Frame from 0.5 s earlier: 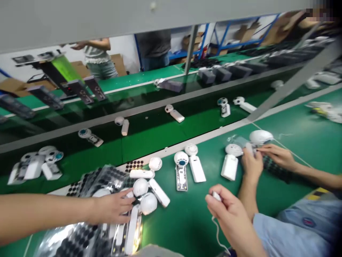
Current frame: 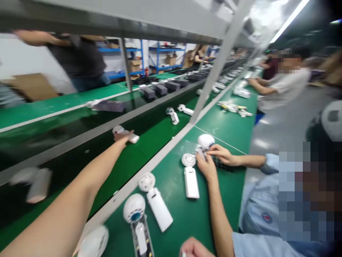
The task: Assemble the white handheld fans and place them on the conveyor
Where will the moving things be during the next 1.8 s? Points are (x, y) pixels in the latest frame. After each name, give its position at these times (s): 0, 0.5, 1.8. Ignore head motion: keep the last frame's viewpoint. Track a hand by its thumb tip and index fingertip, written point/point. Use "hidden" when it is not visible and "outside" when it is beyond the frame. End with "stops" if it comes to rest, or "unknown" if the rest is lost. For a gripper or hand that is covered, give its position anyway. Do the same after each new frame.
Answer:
white handheld fan with blue-centred head: (108, 149) (123, 141) hidden
white charging cable: (183, 253) (170, 242) hidden
right hand: (196, 155)/(193, 154) (172, 244)/outside unknown

